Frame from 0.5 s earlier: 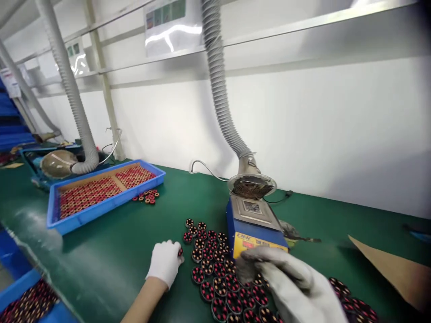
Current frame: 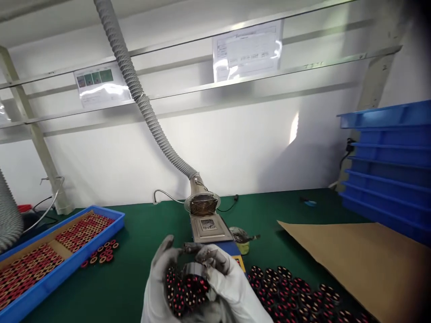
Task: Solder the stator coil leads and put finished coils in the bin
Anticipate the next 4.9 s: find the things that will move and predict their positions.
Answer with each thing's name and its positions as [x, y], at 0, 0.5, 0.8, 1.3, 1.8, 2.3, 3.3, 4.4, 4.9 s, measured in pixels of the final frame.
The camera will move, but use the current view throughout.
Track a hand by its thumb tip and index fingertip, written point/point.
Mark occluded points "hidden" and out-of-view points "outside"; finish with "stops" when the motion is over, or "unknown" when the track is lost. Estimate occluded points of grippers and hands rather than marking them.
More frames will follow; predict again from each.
round stator coil with red windings and metal rim: [194, 272] [197, 279] [200, 273] [189, 269] [184, 275] [180, 276] [187, 270] [185, 285] [185, 266]
left hand: [198, 290]/[186, 255] [193, 291]/[192, 267] [197, 297]/[190, 270] [187, 282]/[185, 263] [161, 263]/[167, 261] [164, 267]/[164, 265] [184, 291]/[179, 255] [154, 273]/[155, 273] [156, 277]/[160, 282]
right hand: [200, 270]/[197, 261] [203, 262]/[204, 265] [199, 278]/[198, 265] [192, 269]/[192, 249] [187, 270]/[178, 259] [184, 272]/[178, 261] [194, 258]/[173, 264] [188, 277]/[180, 265] [183, 279]/[190, 255]

